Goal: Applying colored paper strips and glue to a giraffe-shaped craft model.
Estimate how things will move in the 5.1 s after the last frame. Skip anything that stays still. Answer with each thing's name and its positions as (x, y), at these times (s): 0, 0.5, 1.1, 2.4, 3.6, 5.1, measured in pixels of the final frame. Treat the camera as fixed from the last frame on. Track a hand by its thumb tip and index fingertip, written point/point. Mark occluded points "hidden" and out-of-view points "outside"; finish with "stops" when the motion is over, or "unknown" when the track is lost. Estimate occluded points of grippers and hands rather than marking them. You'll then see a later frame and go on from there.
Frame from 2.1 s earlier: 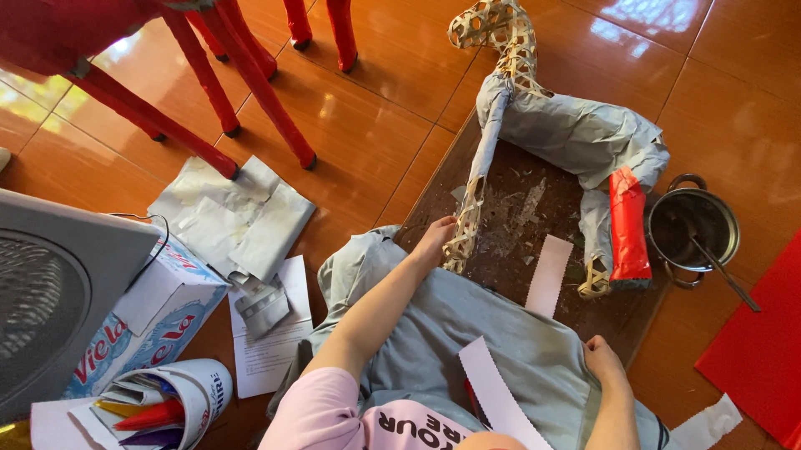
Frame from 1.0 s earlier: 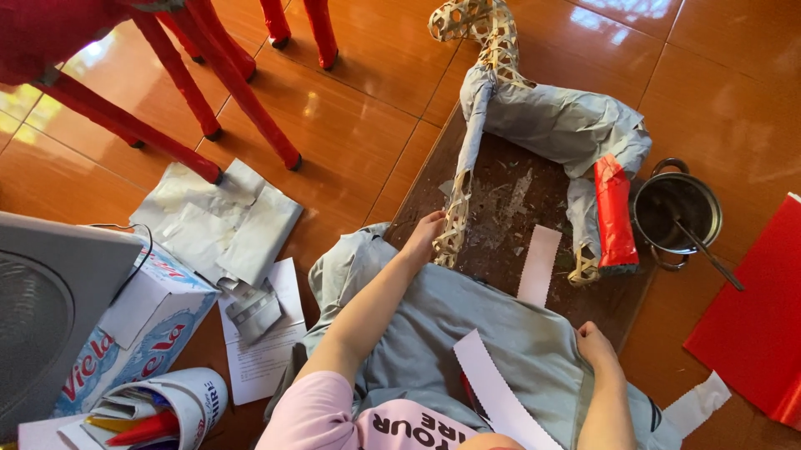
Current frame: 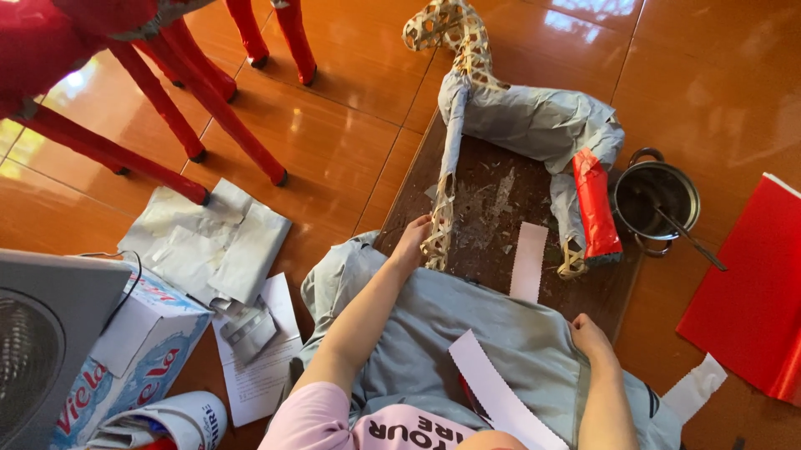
left hand: (436, 219)/(444, 219) (438, 221)/(444, 221) (436, 220)/(443, 220) (434, 220)/(440, 220) (435, 216)/(442, 217) (437, 205)/(454, 198)

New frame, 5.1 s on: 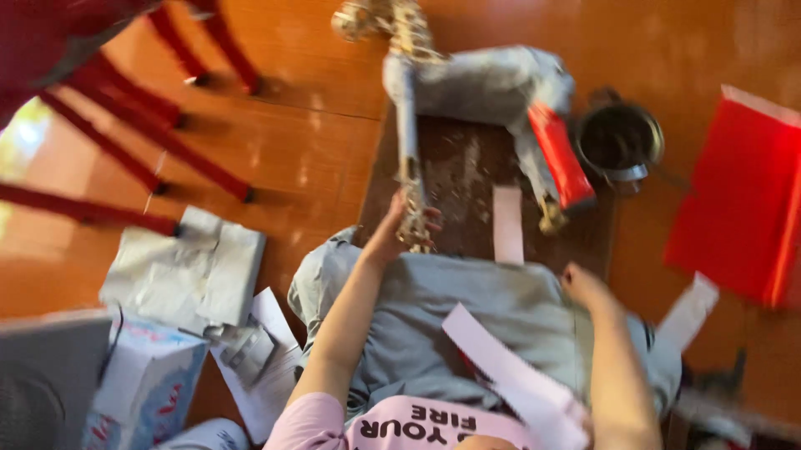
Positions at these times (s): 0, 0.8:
right hand: (559, 277)/(566, 274) outside

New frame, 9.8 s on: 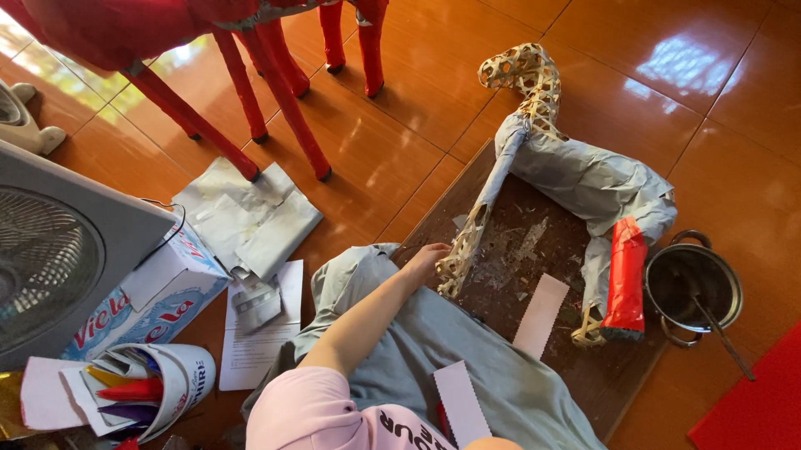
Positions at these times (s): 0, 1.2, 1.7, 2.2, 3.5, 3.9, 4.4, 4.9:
black paper sheet: hidden hidden hidden (554, 359) (470, 312) (466, 307) (471, 320) (484, 333)
left hand: (450, 250)/(455, 251) (452, 245)/(457, 245) (433, 227)/(442, 228) (393, 248)/(419, 252) (439, 297)/(459, 298) (435, 295)/(455, 294) (446, 307)/(465, 307) (451, 319)/(468, 314)

